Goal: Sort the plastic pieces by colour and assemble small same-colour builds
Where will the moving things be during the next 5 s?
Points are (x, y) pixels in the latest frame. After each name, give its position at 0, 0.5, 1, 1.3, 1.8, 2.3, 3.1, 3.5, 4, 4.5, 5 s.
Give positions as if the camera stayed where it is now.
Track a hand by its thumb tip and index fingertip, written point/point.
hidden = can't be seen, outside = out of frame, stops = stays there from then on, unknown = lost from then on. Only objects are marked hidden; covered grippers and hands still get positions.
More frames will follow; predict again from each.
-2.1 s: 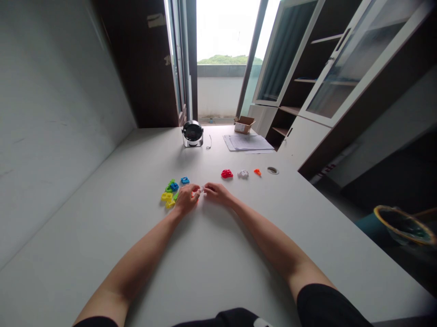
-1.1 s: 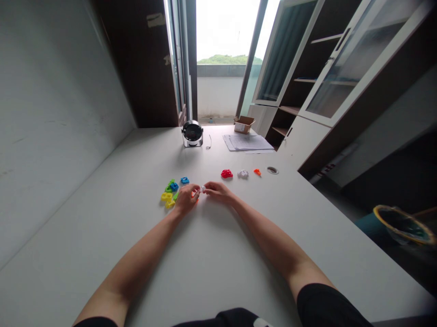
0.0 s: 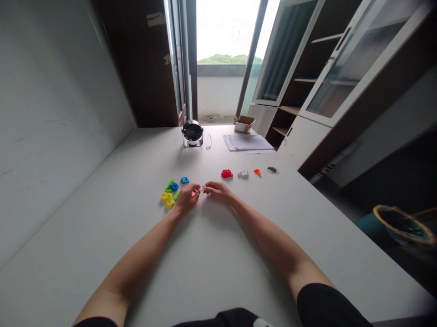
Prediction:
small white plastic piece: (202, 189) (201, 188) (201, 188) (201, 189) (202, 189) (202, 188) (205, 186) (225, 178) (245, 171) stops

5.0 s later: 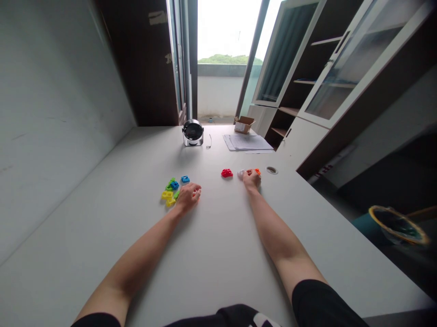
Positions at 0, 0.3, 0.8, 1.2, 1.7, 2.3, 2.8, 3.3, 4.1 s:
small orange plastic piece: hidden hidden hidden hidden (194, 193) (192, 192) (192, 190) (195, 186) (200, 186)
chunky orange plastic piece: (197, 200) (197, 200) (197, 200) (197, 200) (197, 200) (197, 197) (203, 192) stops
left hand: (199, 191)/(201, 190) (199, 191)/(201, 191) (199, 191)/(201, 191) (194, 191)/(196, 189) (191, 187)/(190, 189) (187, 186)/(190, 185) (198, 188)/(194, 186) (194, 187)/(195, 183) (198, 187)/(199, 187)
right hand: (245, 172)/(246, 174) (245, 172)/(246, 173) (244, 174)/(244, 173) (242, 173)/(240, 171) (206, 190)/(204, 189) (197, 201)/(197, 196) (204, 194)/(202, 191) (202, 193)/(201, 191) (201, 192)/(199, 184)

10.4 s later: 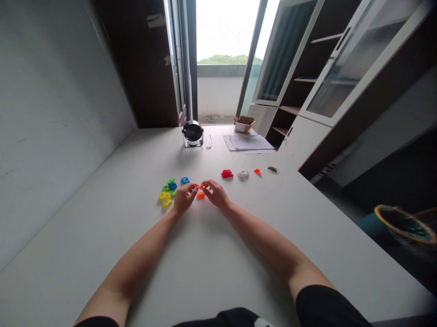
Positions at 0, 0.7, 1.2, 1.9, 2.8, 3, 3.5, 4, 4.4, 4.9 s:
small orange plastic piece: (199, 187) (201, 186) (201, 186) (245, 164) (265, 175) (264, 175) (263, 175) stops
left hand: (197, 188)/(198, 188) (198, 189)/(199, 186) (197, 188)/(197, 185) (202, 195)/(203, 194) stops
right hand: (203, 189)/(202, 187) (205, 189)/(203, 187) (202, 191)/(200, 183) (246, 169)/(249, 165) (263, 176)/(269, 176) (265, 177)/(269, 173) (268, 177)/(267, 173) (267, 175)/(266, 172) (267, 175)/(266, 172) (255, 177)/(257, 172)

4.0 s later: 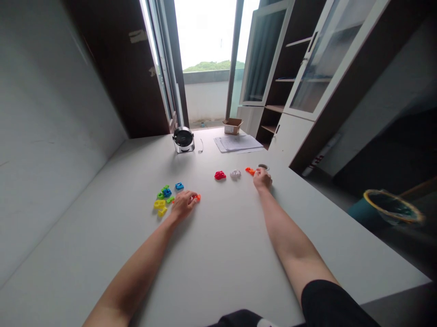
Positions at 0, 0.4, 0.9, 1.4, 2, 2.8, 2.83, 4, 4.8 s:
right hand: (258, 173)/(257, 170) (258, 173)/(257, 170) (247, 176)/(249, 171) (246, 177)/(249, 171) (247, 176)/(248, 172) (202, 196)/(200, 195) (200, 198)/(199, 197) (200, 199)/(199, 195) (203, 194)/(202, 199)

